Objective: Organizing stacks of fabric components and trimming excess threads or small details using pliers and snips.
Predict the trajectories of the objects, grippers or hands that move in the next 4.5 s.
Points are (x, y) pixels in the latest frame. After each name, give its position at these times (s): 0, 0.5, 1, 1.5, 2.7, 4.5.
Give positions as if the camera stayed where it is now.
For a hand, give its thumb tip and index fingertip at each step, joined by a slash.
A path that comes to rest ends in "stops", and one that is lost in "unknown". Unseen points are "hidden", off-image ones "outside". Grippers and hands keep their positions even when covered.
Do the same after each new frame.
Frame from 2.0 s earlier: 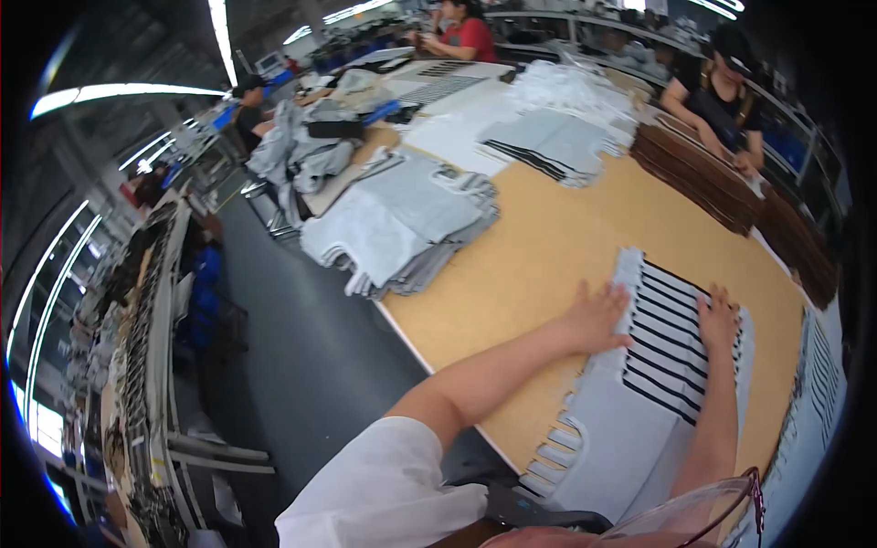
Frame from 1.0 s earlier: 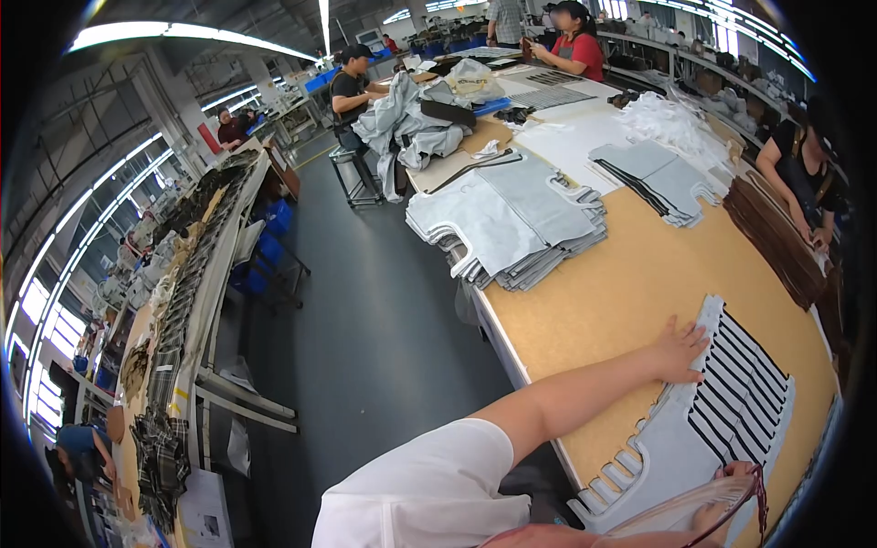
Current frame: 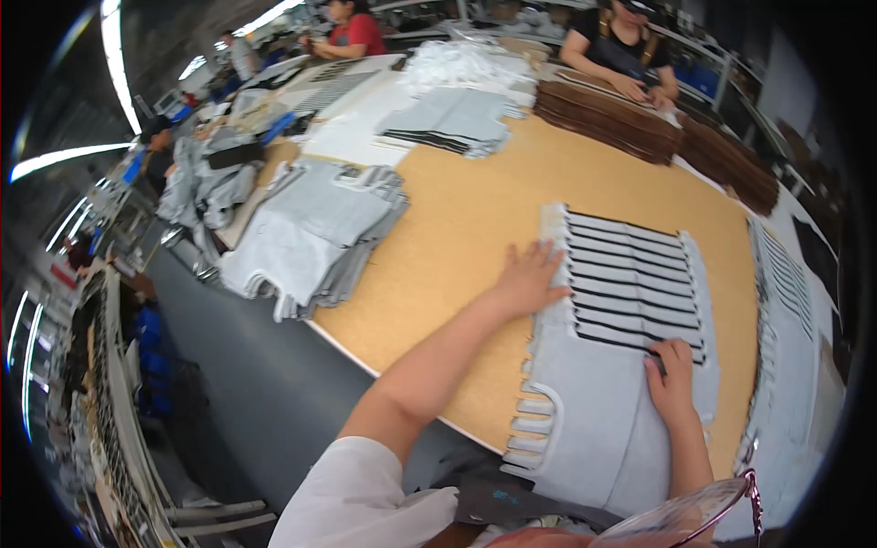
stack of gray fabric panels with black trim: (617, 353) (617, 369) (620, 364) (621, 355) (622, 333) (623, 312)
left hand: (568, 293)/(557, 251) (563, 289)/(559, 253) (556, 263)/(557, 257) (562, 273)/(561, 285) (550, 251)/(550, 260) (550, 243)/(543, 224)
right hand: (651, 365)/(655, 351) (648, 364)/(653, 360) (645, 339)/(654, 336) (631, 313)/(647, 316) (626, 263)/(643, 284) (623, 228)/(638, 243)

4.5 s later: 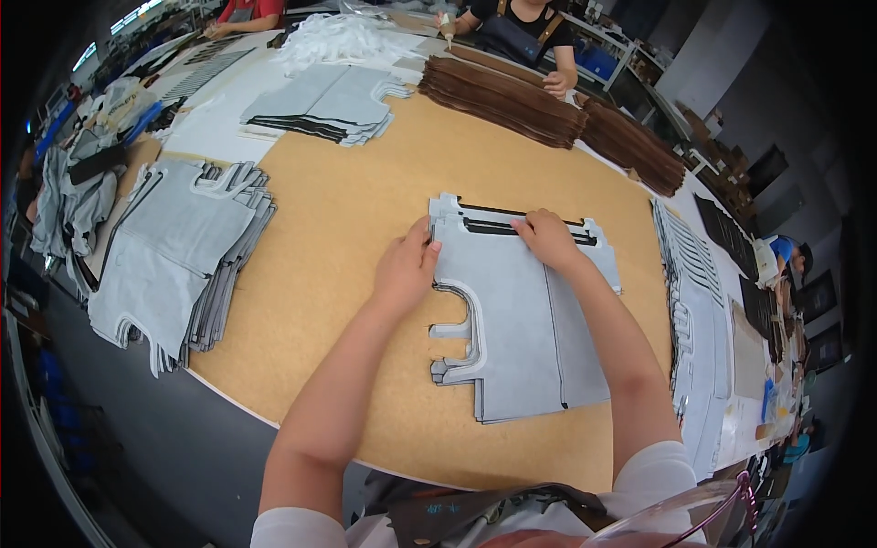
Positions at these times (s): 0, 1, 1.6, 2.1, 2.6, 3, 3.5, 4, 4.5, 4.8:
stack of gray fabric panels with black trim: (523, 308) (517, 299) (520, 303) (519, 295) (525, 296) (510, 280) (507, 319) (524, 285) (168, 161) (189, 240)
left hand: (435, 244)/(425, 221) (462, 267)/(454, 263) (458, 262)/(433, 240) (462, 278)/(443, 226) (455, 263)/(438, 224) (442, 253)/(416, 215) (443, 239)/(425, 209) (517, 255)/(508, 232) (64, 174)/(57, 163) (122, 300)/(119, 295)
right hand: (516, 219)/(531, 232) (506, 215)/(520, 226) (521, 214)/(535, 222) (512, 212)/(529, 226) (514, 212)/(532, 225) (495, 198)/(517, 207) (499, 259)/(525, 244) (590, 198)/(600, 177) (602, 253)/(621, 205) (621, 308)/(641, 257)

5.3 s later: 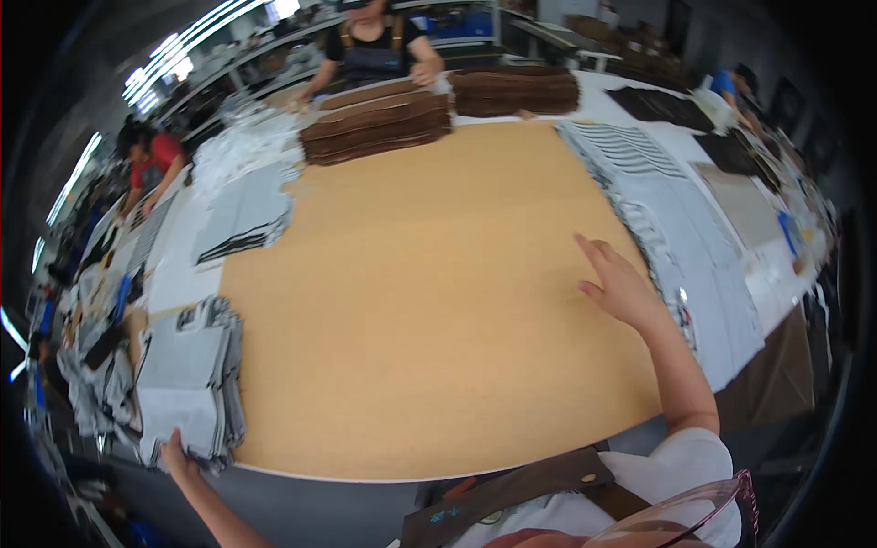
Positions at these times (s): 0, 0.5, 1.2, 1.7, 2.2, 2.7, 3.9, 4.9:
stack of gray fabric panels with black trim: (655, 199) (655, 199) (660, 191) (651, 186) (647, 184) (643, 167) (474, 278) (477, 257)
left hand: (175, 429)/(171, 424) (166, 417)/(149, 419) (422, 307)/(401, 269) (425, 288)/(403, 254) (426, 294)/(412, 259) (432, 289)/(417, 255) (485, 340)/(458, 295) (481, 351)/(457, 305)
right hand: (585, 286)/(581, 237) (641, 281)/(642, 257) (578, 156)/(593, 154) (588, 152)/(592, 151) (581, 142)/(586, 143) (612, 118)/(615, 123) (595, 178)/(606, 170) (608, 154)/(613, 160)

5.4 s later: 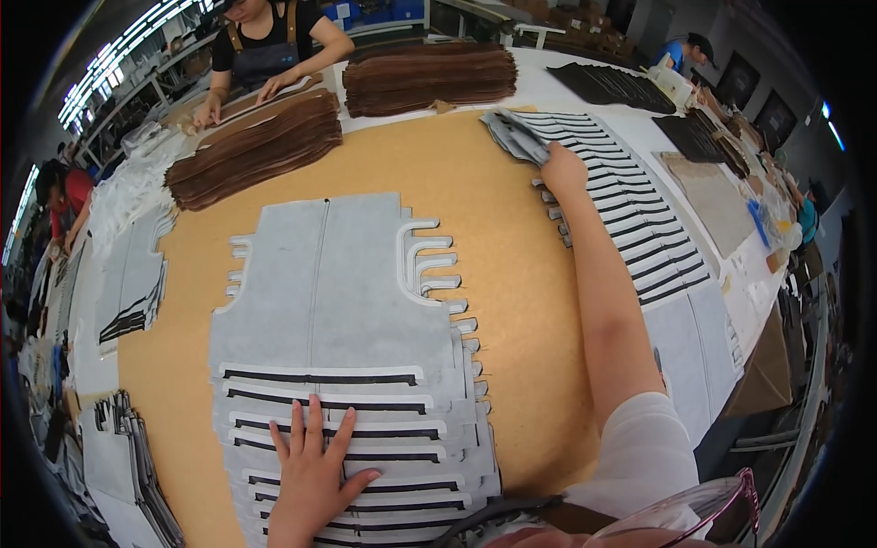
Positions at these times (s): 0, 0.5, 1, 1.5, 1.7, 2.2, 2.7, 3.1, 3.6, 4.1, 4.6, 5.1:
stack of gray fabric panels with black trim: (345, 377) (344, 379) (343, 381) (341, 384) (345, 394) (369, 421) (385, 445) (388, 441) (410, 474) (418, 458) (434, 473) (433, 474)
red-handled thread snips: (658, 362) (658, 362) (658, 362) (658, 362) (658, 362) (658, 362) (658, 362) (658, 362) (618, 384) (590, 521) (569, 535) (576, 522)
right hand: (549, 160)/(553, 154) (536, 172)/(544, 159) (571, 155)/(575, 151) (513, 167)/(526, 155) (483, 212)/(488, 192) (519, 328)/(502, 313) (562, 477)/(553, 465) (620, 431)/(630, 409) (624, 407)/(629, 405) (597, 517)/(581, 517) (582, 521)/(548, 528) (580, 513)/(560, 530)

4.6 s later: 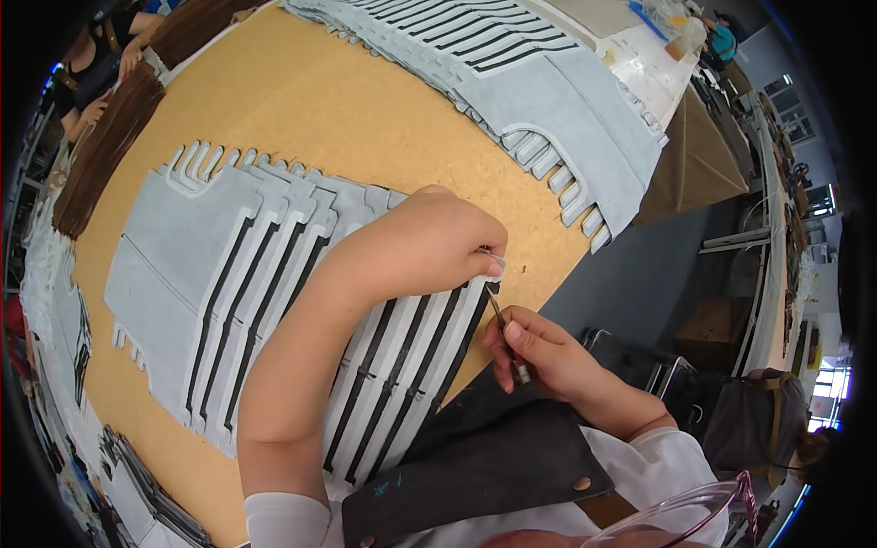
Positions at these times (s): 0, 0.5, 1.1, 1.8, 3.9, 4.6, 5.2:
red-handled thread snips: (508, 340) (507, 320) (506, 329) (504, 326) (498, 331) (489, 318) (480, 308)
left hand: (496, 264)/(481, 266) (496, 264)/(481, 266) (494, 265)/(481, 265) (494, 264)/(483, 266) (465, 255)/(462, 244) stops
right hand: (512, 315)/(481, 339) (505, 305)/(492, 336) (503, 304)/(485, 336) (501, 307)/(485, 335) (491, 293)/(467, 312) unknown

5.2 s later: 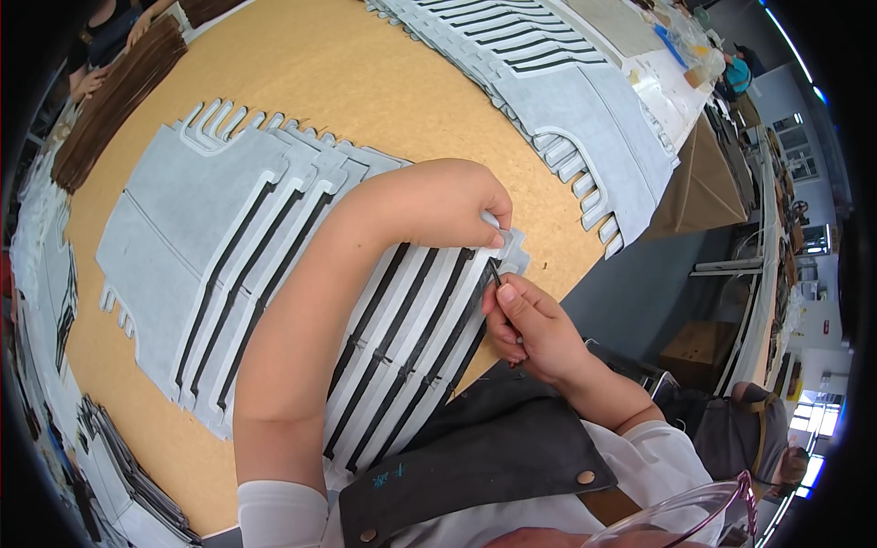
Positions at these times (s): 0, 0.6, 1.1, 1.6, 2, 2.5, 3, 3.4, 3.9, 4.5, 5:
stack of gray fabric panels with black trim: (302, 277) (296, 275) (292, 275) (290, 273) (290, 273) (290, 274) (289, 274) (283, 275) stops
red-handled thread snips: (504, 299) (506, 311) (508, 287) (496, 295) (489, 293) (487, 293) (499, 306) (492, 288) (466, 277) stops
left hand: (495, 241)/(489, 230) (492, 234)/(492, 221) (459, 238)/(464, 219) (477, 234)/(469, 216) (477, 234)/(469, 217) unknown
right hand: (504, 285)/(487, 312) (506, 292)/(487, 316) (511, 254)/(476, 252) (492, 271)/(464, 297) (487, 274)/(463, 298) (486, 273)/(464, 299) (492, 276)/(466, 294) (488, 254)/(457, 265) (460, 256)/(441, 281) stops

